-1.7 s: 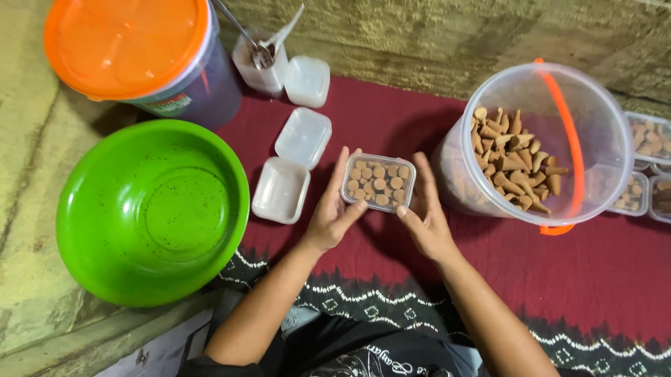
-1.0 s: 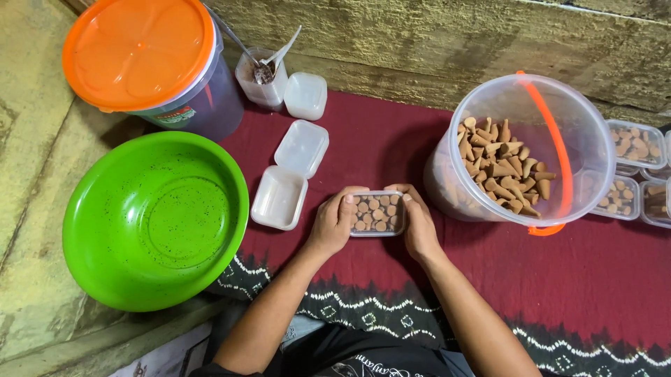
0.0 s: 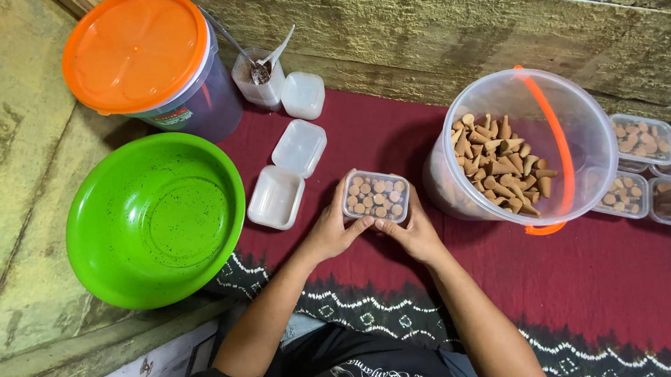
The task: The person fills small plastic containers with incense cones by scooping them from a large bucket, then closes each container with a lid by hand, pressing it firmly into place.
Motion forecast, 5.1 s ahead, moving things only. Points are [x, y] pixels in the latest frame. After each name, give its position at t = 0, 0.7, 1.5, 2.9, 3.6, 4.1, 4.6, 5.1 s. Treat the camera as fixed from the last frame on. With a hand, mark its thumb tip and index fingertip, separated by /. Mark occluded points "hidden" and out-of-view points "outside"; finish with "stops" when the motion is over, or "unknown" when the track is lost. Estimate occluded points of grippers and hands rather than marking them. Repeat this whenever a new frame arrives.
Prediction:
small clear lidded container of incense cones: [375, 197] [363, 207] [366, 214] [361, 202] [375, 169] [368, 173] [355, 183] [368, 169]
left hand: [371, 217]/[352, 169] [335, 196]/[345, 184] [359, 208]/[355, 192] [360, 226]/[341, 169] [360, 179]/[354, 141] [327, 153]/[367, 139] [332, 153]/[373, 156] [351, 180]/[328, 137]
right hand: [370, 227]/[388, 180] [393, 197]/[376, 182] [379, 209]/[373, 190] [365, 228]/[379, 171] [401, 175]/[406, 131] [356, 198]/[384, 147] [355, 198]/[373, 165] [391, 198]/[414, 142]

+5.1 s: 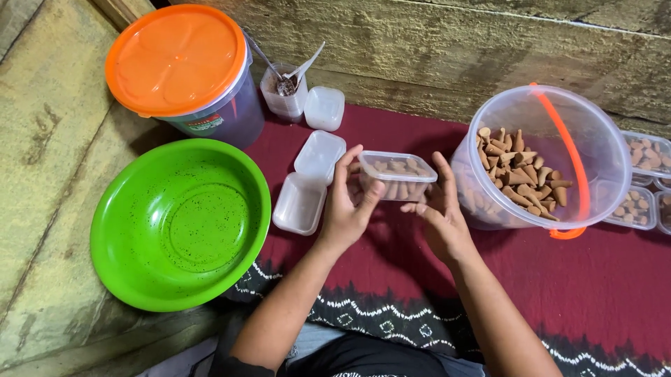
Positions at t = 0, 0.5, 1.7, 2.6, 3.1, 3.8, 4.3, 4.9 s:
small clear lidded container of incense cones: [396, 176] [406, 192] [395, 199] [397, 212] [400, 206] [505, 301] [630, 252] [641, 197]
left hand: [382, 185]/[358, 146] [379, 192]/[376, 158] [392, 196]/[398, 180] [379, 238]/[375, 169] [406, 231]/[379, 179] [476, 314]/[513, 266] [603, 273]/[607, 210] [605, 219]/[615, 169]
right hand: [419, 204]/[439, 152] [420, 192]/[406, 192] [429, 191]/[420, 163] [424, 241]/[447, 165] [419, 221]/[423, 182] [522, 260]/[498, 265] [633, 283]/[663, 258] [652, 224]/outside

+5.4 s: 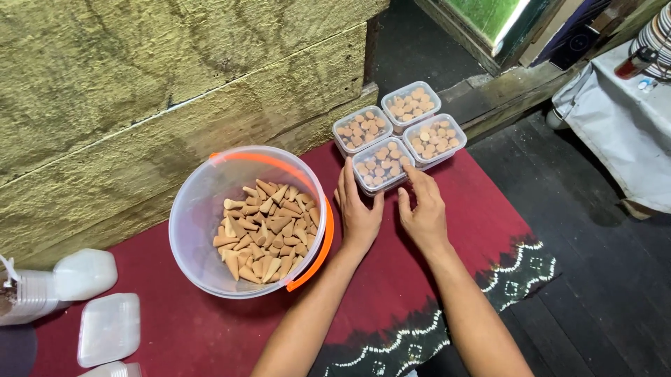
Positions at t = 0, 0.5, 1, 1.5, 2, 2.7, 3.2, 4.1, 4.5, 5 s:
clear bucket of incense cones with orange handle: [248, 222] [248, 222] [248, 222] [248, 222] [255, 222] [238, 291] [258, 303] [270, 301] stops
brown incense cone: hidden hidden hidden hidden hidden hidden hidden [199, 354] [224, 336] [233, 330]
left hand: [383, 191]/[349, 157] [339, 319]/[337, 278] [190, 354]/[192, 348] [202, 343]/[206, 334] [154, 254]/[156, 232] [131, 339]/[135, 307] [144, 362]/[142, 328] outside/[159, 376] [204, 364]/[196, 357] [217, 348]/[208, 345]
right hand: [402, 189]/[404, 165] [409, 211]/[398, 201] outside/[210, 376] [242, 330]/[219, 330] [303, 191]/[295, 173] [270, 259]/[235, 220] [252, 273]/[257, 278] [230, 350]/[210, 339] [243, 339]/[227, 326] [246, 338]/[233, 323]

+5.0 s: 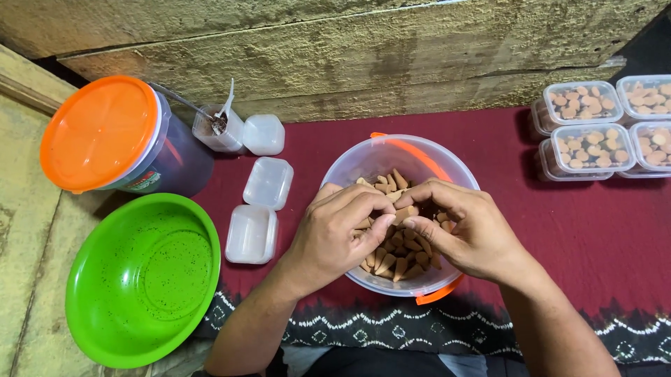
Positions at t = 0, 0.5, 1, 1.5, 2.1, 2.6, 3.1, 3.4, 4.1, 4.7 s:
left hand: [387, 220]/[387, 212] [333, 164]/[338, 134] [340, 171]/[354, 152] [310, 177]/[335, 157] [316, 177]/[337, 163] [317, 180]/[339, 173] [314, 179]/[332, 179] stops
right hand: [409, 226]/[403, 208] [419, 220]/[412, 204] [382, 219]/[379, 189] [401, 271]/[377, 244] [364, 256]/[336, 241] [374, 277]/[349, 257] [409, 196]/[402, 188] [387, 221]/[382, 201] [366, 269]/[333, 238] [396, 240]/[401, 203]

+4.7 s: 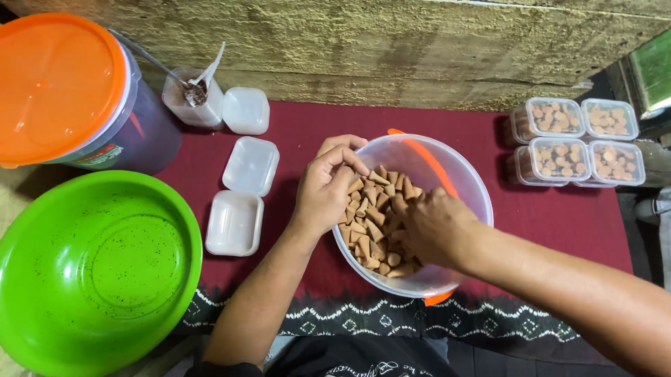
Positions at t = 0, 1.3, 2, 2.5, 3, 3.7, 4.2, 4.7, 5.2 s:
left hand: [351, 172]/[367, 178] [354, 177]/[371, 185] [355, 175]/[372, 180] [353, 176]/[370, 179] [353, 178]/[369, 184] [358, 182]/[377, 187] [429, 195]/[424, 183] [386, 273]/[383, 246] [447, 262]/[439, 230]
right hand: [401, 239]/[408, 202] [417, 210]/[393, 194] [413, 248]/[395, 207] [396, 223]/[402, 183] [362, 249]/[347, 201] [457, 143]/[456, 129] [454, 139]/[456, 161] stops

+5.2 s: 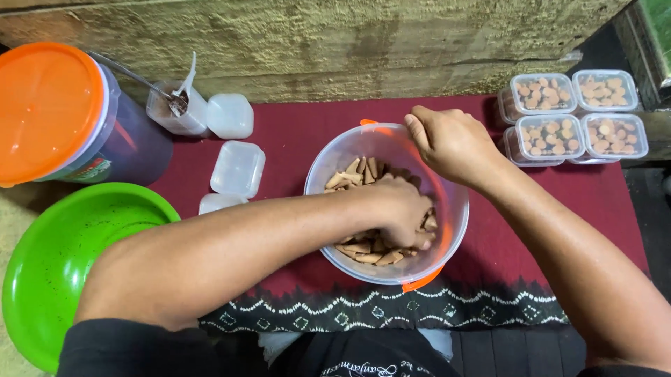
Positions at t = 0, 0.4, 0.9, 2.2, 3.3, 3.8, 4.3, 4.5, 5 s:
clear bucket of incense cones with orange handle: [387, 203] [386, 202] [387, 205] [387, 206] [369, 204] [367, 211] stops
left hand: [421, 246]/[417, 214] [350, 248]/[362, 240] [393, 228]/[403, 200] [340, 204]/[347, 201] [300, 156]/[306, 150] [307, 155]/[323, 143] [311, 157]/[330, 138] stops
right hand: [414, 118]/[424, 138] [412, 119]/[426, 139] [413, 120]/[427, 141] [411, 122]/[426, 140] [376, 252]/[366, 232] [353, 271]/[318, 239] [389, 233]/[378, 175] [365, 257]/[353, 221] [378, 273]/[335, 227]

